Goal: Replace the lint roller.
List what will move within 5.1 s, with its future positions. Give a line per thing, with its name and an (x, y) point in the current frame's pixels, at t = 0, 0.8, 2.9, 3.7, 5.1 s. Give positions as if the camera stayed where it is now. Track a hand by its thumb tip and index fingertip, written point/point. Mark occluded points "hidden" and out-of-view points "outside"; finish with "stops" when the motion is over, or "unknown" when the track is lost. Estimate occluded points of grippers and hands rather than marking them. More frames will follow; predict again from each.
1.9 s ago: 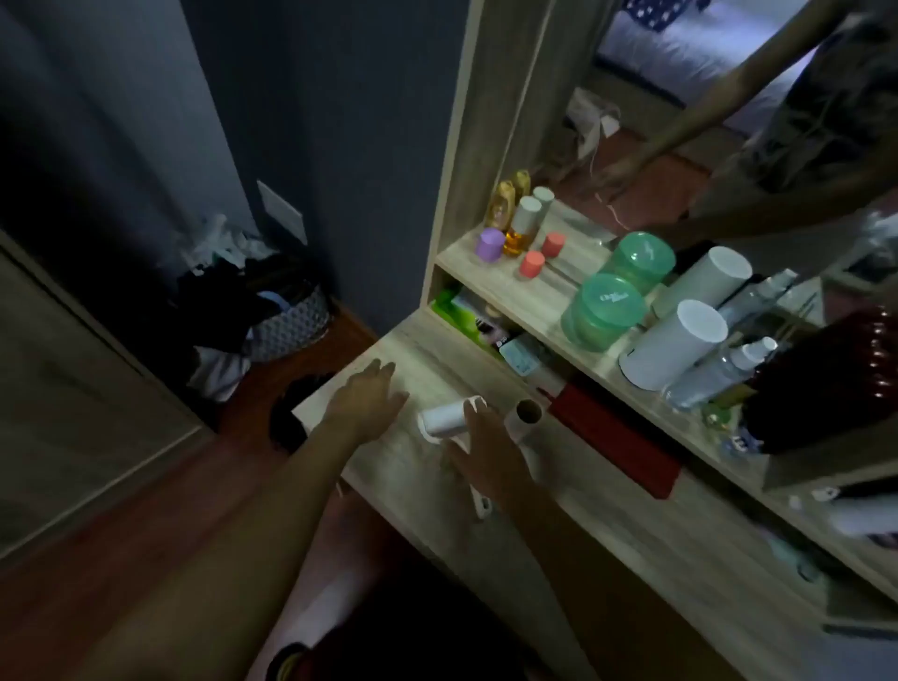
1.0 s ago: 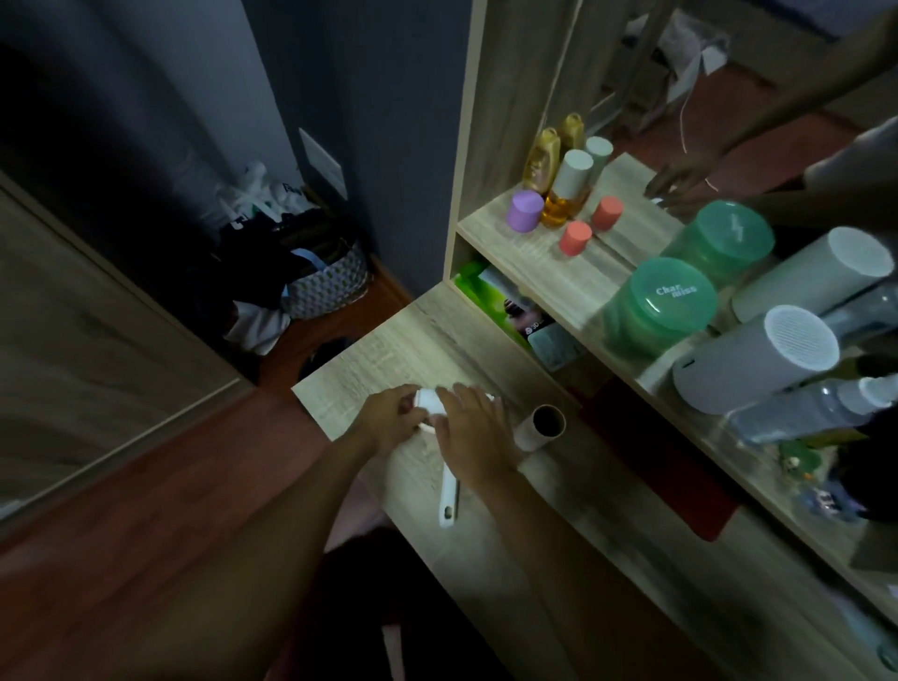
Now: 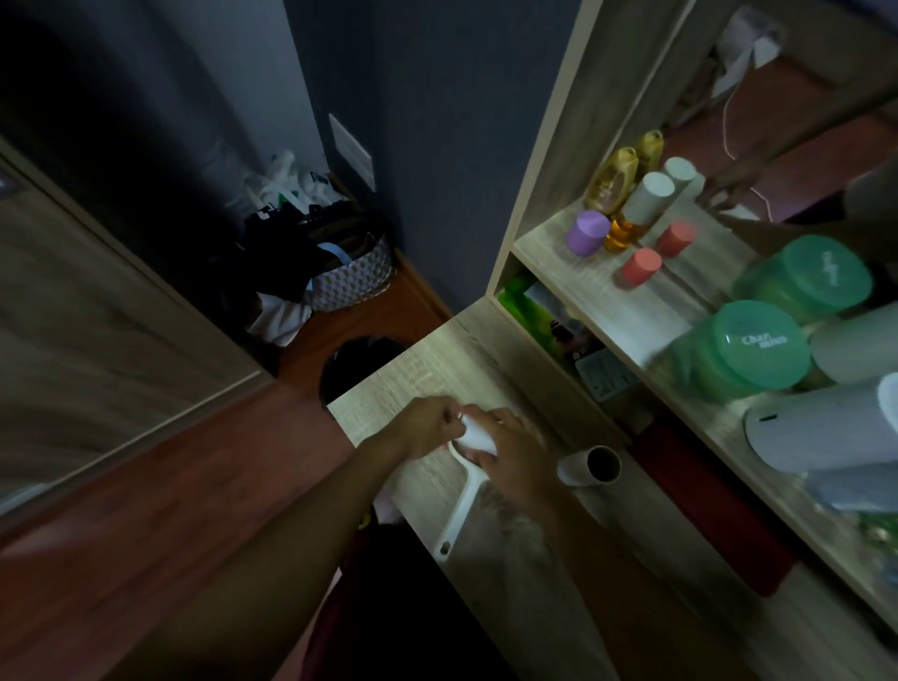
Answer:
white lint roller handle: (473, 479) (461, 472) (454, 413) stops
white lint roll: (478, 435) (475, 419) (536, 393) (579, 393) (500, 340)
left hand: (460, 425)/(461, 419) (461, 411)/(453, 401) (497, 358)/(504, 360) (456, 366)/(469, 356) (506, 297)/(495, 303)
right hand: (467, 453)/(462, 406) (463, 433)/(469, 387) (512, 369)/(552, 362) (597, 365)/(596, 356) (523, 370)/(501, 368)

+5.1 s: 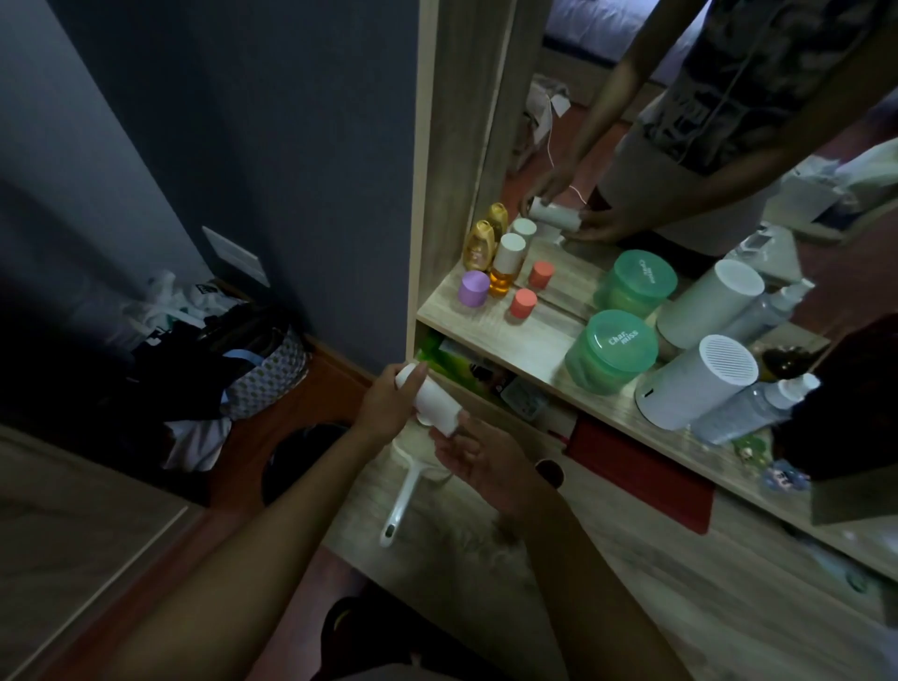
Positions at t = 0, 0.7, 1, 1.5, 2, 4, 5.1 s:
white lint roll: (432, 400) (433, 404) (415, 383) (423, 396) (380, 410) (316, 485) hidden
round white roller end cap: hidden (457, 432) (469, 476) (470, 505) stops
left hand: (425, 363)/(418, 368) (408, 365)/(404, 378) (386, 363)/(391, 378) (392, 379)/(406, 397) (343, 379)/(353, 396) (286, 471)/(281, 450) (162, 395)/(170, 386)
right hand: (459, 419)/(441, 423) (465, 424)/(453, 425) (461, 485)/(471, 468) (462, 507)/(469, 489) (394, 419)/(409, 386) (304, 487)/(322, 474) (180, 422)/(224, 394)

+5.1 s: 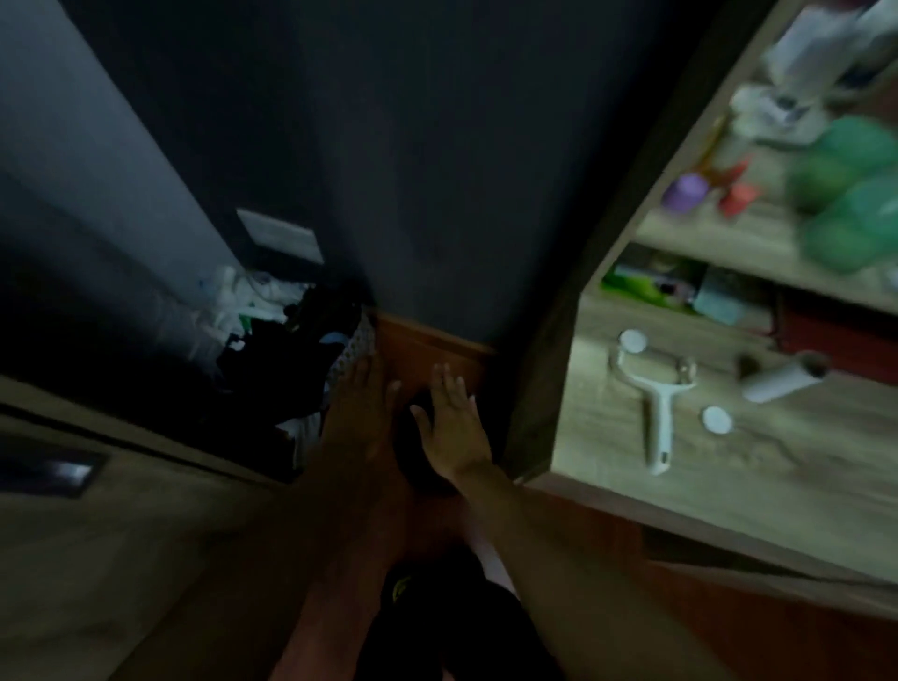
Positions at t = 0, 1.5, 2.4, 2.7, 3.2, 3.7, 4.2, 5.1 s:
white lint roll: (783, 378) (778, 372) (778, 341) (760, 311) (741, 309) (686, 330) (662, 334) (698, 315)
round white roller end cap: (633, 340) hidden hidden hidden (745, 295) (689, 309) hidden hidden
round white roller end cap: (717, 420) (717, 420) (717, 420) (717, 420) (717, 420) (715, 418) (785, 354) (758, 325)
left hand: (393, 378)/(369, 370) (712, 336)/(708, 328) (682, 326)/(658, 316) (753, 297)/(741, 297) (780, 283)/(749, 267) (703, 299)/(710, 306) (688, 290)/(672, 312) (726, 278)/(750, 293)
right hand: (417, 401)/(440, 364) (809, 384)/(804, 339) (832, 326)/(828, 320) (830, 297)/(835, 287) (807, 292)/(782, 291) (733, 426)/(711, 395) (812, 357)/(811, 352) (815, 322)/(800, 303)

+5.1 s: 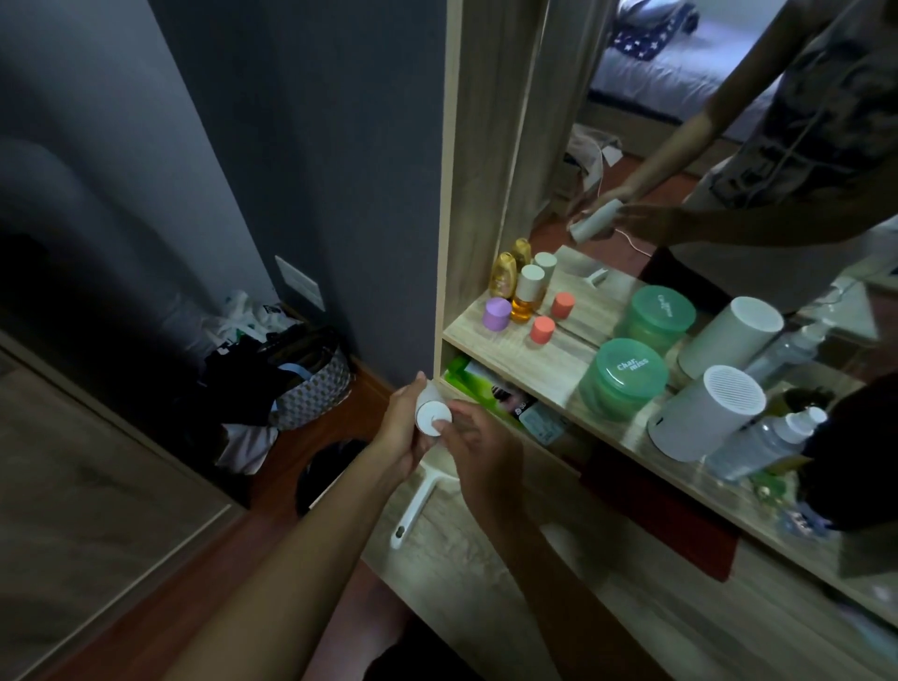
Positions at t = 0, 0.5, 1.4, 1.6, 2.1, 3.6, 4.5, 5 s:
white lint roller handle: (429, 482) (429, 482) (429, 482) (429, 482) (429, 482) (442, 453) (454, 437) (452, 436)
white lint roll: (429, 406) (436, 409) (430, 408) (425, 409) (429, 406) (392, 425) (410, 418) (414, 417)
round white roller end cap: (434, 418) (423, 427) (437, 429) (432, 423) (434, 425) (384, 458) (396, 458) (395, 461)
left hand: (425, 375)/(444, 393) (427, 393)/(456, 406) (423, 382)/(446, 393) (414, 381)/(443, 393) (412, 381)/(434, 387) (374, 398)/(405, 412) (403, 392)/(422, 384) (410, 391)/(427, 384)
right hand: (441, 421)/(444, 404) (431, 420)/(435, 403) (450, 419)/(452, 411) (451, 418)/(450, 406) (443, 420)/(449, 410) (401, 480)/(435, 425) (403, 464)/(440, 418) (394, 466)/(434, 411)

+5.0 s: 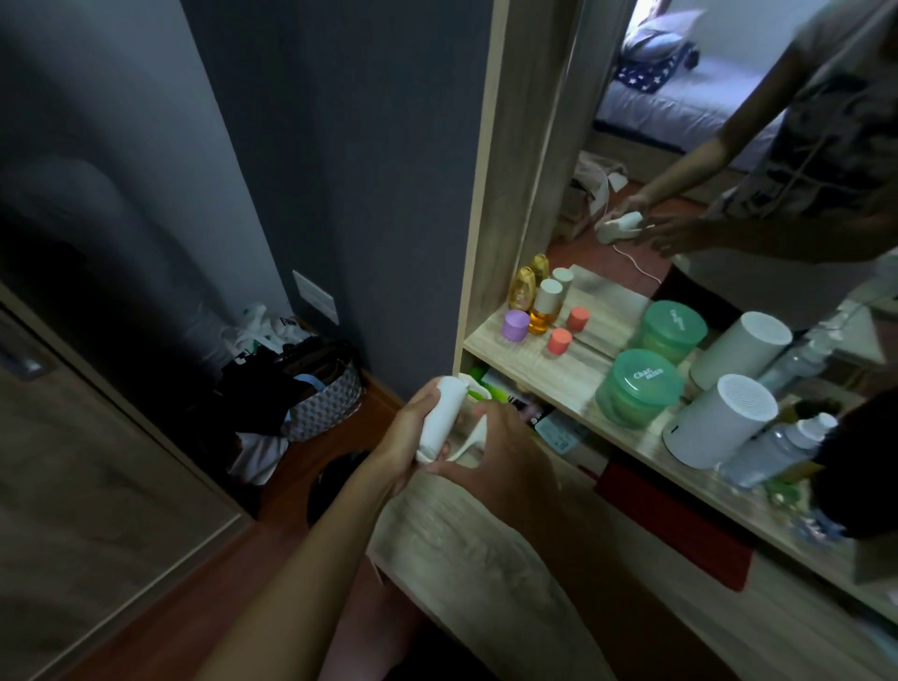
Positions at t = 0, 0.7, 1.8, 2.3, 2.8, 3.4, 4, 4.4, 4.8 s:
white lint roller handle: (480, 435) (495, 451) hidden (503, 452) (503, 449) (510, 445) (480, 409) (466, 392) (395, 397)
white lint roll: (442, 417) (470, 420) (473, 412) (477, 424) (476, 417) (482, 413) (446, 388) (442, 363) (372, 376)
left hand: (439, 392)/(454, 387) (466, 396)/(473, 382) (472, 385)/(485, 369) (485, 396)/(502, 374) (482, 391)/(496, 364) (489, 392)/(496, 364) (447, 364)/(457, 358) (421, 366)/(409, 347) (347, 383)/(338, 362)
right hand: (426, 460)/(463, 411) (511, 391)/(503, 395) unknown

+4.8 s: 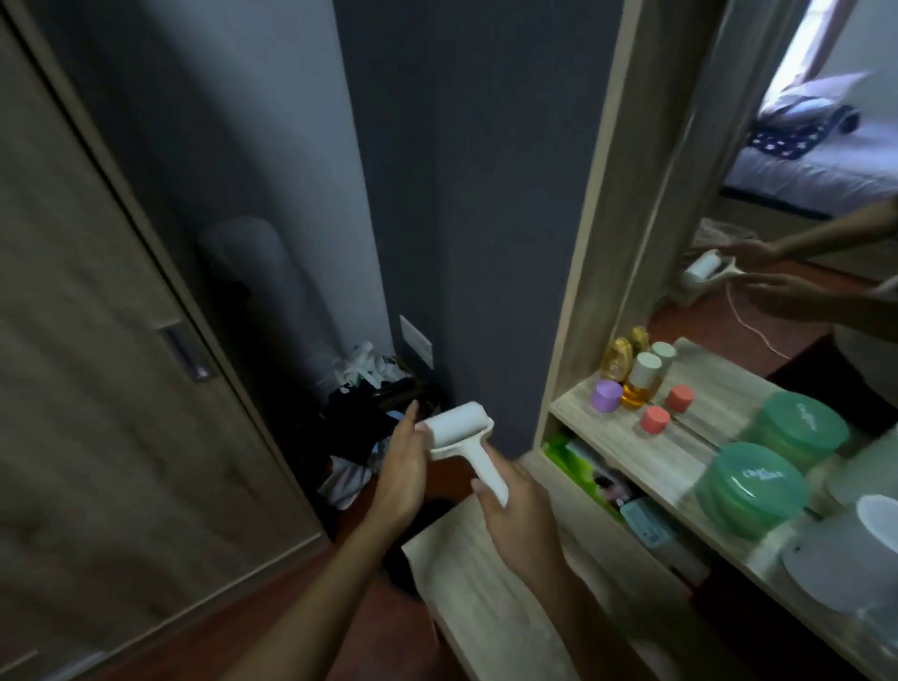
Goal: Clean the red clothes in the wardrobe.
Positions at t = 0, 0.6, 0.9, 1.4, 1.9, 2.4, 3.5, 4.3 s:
white lint roller handle: (471, 448) (230, 369) (191, 355) (225, 376) (203, 382) (111, 406) outside outside
white lint roll: (453, 424) (212, 344) (176, 333) (214, 360) (194, 369) (98, 391) outside outside
wooden sliding wardrobe door: (112, 407) (112, 407) (112, 407) outside outside outside outside outside
left hand: (430, 426)/(425, 406) (126, 399)/(141, 357) (79, 390)/(102, 339) (138, 370)/(171, 345) (125, 388)/(147, 347) (0, 434)/(27, 390) outside outside
right hand: (476, 481)/(480, 436) (220, 393)/(238, 371) (181, 376)/(201, 356) (216, 391)/(227, 384) (198, 395)/(206, 394) (103, 426)/(116, 411) outside outside

